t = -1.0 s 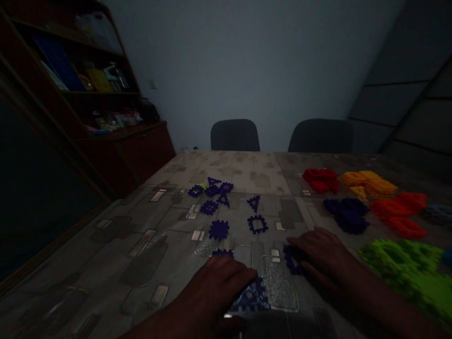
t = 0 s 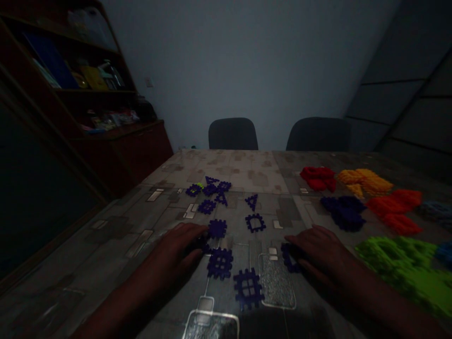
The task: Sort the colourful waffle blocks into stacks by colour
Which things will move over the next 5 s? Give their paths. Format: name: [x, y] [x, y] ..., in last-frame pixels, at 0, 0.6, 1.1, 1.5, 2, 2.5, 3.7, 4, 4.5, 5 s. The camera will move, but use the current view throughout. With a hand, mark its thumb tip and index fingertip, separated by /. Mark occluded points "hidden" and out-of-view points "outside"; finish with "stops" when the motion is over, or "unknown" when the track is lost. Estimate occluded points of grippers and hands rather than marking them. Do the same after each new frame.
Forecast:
purple four-pane square block: [248, 287] [249, 293] [250, 298] [247, 288] [223, 262] [223, 262] [250, 244] [242, 245] [259, 224] [307, 188]
purple lattice square block: [220, 264] [220, 264] [221, 266] [221, 267] [221, 268] [222, 269] [252, 248] [244, 248] [261, 228] [309, 190]
bunch of purple square frame blocks: [292, 257] [292, 257] [294, 257] [293, 257] [293, 257] [293, 259] [295, 261] [297, 265] [356, 279] [411, 253]
left hand: [202, 250]/[213, 235] [246, 316]/[277, 301] [239, 312]/[261, 271] [233, 298]/[260, 258] [212, 276]/[233, 237] [213, 278]/[236, 241] [239, 255]/[264, 221] [235, 252]/[255, 221] [255, 234]/[269, 202] [307, 199]/[311, 173]
right hand: [302, 257]/[284, 244] [304, 259]/[284, 247] [304, 274]/[283, 232] [304, 272]/[281, 234] [305, 274]/[281, 236] [305, 275]/[280, 233] [309, 286]/[281, 231] [313, 293]/[283, 230] [367, 299]/[340, 234] [414, 270]/[426, 214]

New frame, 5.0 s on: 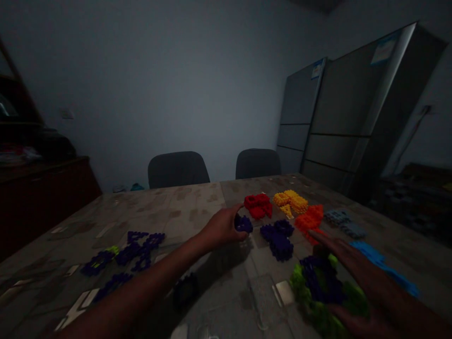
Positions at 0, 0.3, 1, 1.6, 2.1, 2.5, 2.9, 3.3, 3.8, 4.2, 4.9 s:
purple four-pane square block: [243, 223] [270, 224] [270, 228] hidden hidden hidden hidden hidden hidden hidden hidden
purple lattice square block: [244, 227] [270, 227] [270, 232] hidden hidden hidden hidden hidden hidden hidden hidden
bunch of purple square frame blocks: [321, 280] [324, 289] [327, 274] [287, 219] [285, 224] [283, 223] [277, 223] [281, 224] [281, 224] [280, 224] hidden
left hand: [244, 236]/[246, 206] [275, 224]/[271, 211] [262, 227]/[259, 223] [259, 244]/[271, 230] unknown
right hand: [330, 296]/[317, 237] [328, 303]/[312, 241] [332, 291]/[311, 232] [293, 231]/[271, 202] [293, 234]/[269, 208] [290, 232]/[267, 208] [281, 229]/[258, 213] [291, 227]/[268, 202] [291, 231]/[266, 210] [291, 230]/[269, 206] outside/[200, 323]

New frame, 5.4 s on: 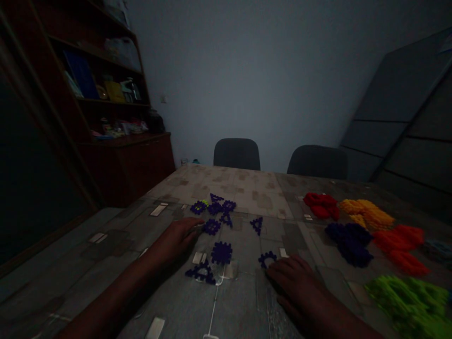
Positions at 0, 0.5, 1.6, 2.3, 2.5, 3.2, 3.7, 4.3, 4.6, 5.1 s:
purple square frame block: [268, 261] [276, 276] [276, 275] [280, 290] [282, 297] [284, 300] [285, 301] [286, 286] [288, 282] [288, 274]
narrow purple triangle block: [257, 224] [257, 224] [263, 229] [268, 237] stops
purple four-pane square block: [211, 227] [211, 227] [214, 255] stops
purple lattice square block: [198, 207] [199, 207] [214, 234] [215, 238] [214, 235] [213, 234] [210, 237] [202, 239] [200, 247] [193, 248]
lime green square frame block: [205, 202] [205, 202] [217, 226] [214, 229] stops
purple A-shaped triangle block: [226, 218] [226, 218] [239, 260] stops
narrow purple triangle block: [215, 199] [215, 199] [236, 226] stops
purple square waffle block: [215, 208] [215, 208] [229, 242] stops
purple four-pane square block: [228, 205] [228, 205] [253, 235] stops
left hand: [199, 230]/[205, 224] [203, 212]/[202, 201] [209, 236]/[216, 228] [215, 244]/[223, 236] [204, 236]/[211, 228] [199, 244]/[207, 239] [199, 241]/[210, 228] [202, 243]/[207, 228] [192, 243]/[205, 229] [190, 256]/[192, 245]
right hand: [284, 299]/[263, 279] [284, 288]/[272, 264] [272, 251]/[262, 235] [292, 303]/[268, 271] [296, 312]/[270, 275] [293, 313]/[272, 276] [298, 315]/[270, 277] [296, 298]/[279, 268] [297, 295]/[282, 266] [296, 285]/[283, 261]

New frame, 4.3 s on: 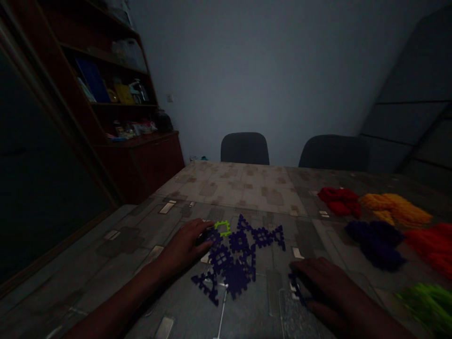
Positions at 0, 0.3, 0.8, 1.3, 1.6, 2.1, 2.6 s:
purple square frame block: [300, 287] [303, 283] [302, 275] hidden hidden hidden hidden
solid purple square block: [237, 279] [237, 279] [237, 279] [237, 279] [237, 279] [230, 295] hidden
purple lattice square block: [210, 236] [208, 245] [201, 246] [199, 253] [195, 248] [212, 260] [236, 276]
purple square waffle block: [239, 241] [239, 241] [239, 241] [239, 241] [237, 240] [269, 249] [289, 311]
left hand: [210, 241]/[215, 226] [199, 241]/[212, 227] [198, 254]/[200, 243] [186, 260]/[211, 244] [187, 259]/[204, 240] [229, 319]/[245, 276] [233, 299]/[246, 284]
right hand: [311, 301]/[292, 268] [313, 298]/[295, 267] [311, 287]/[296, 261] [281, 273]/[263, 256] [246, 253]/[231, 232] [278, 264]/[255, 229] [308, 325]/[280, 272]

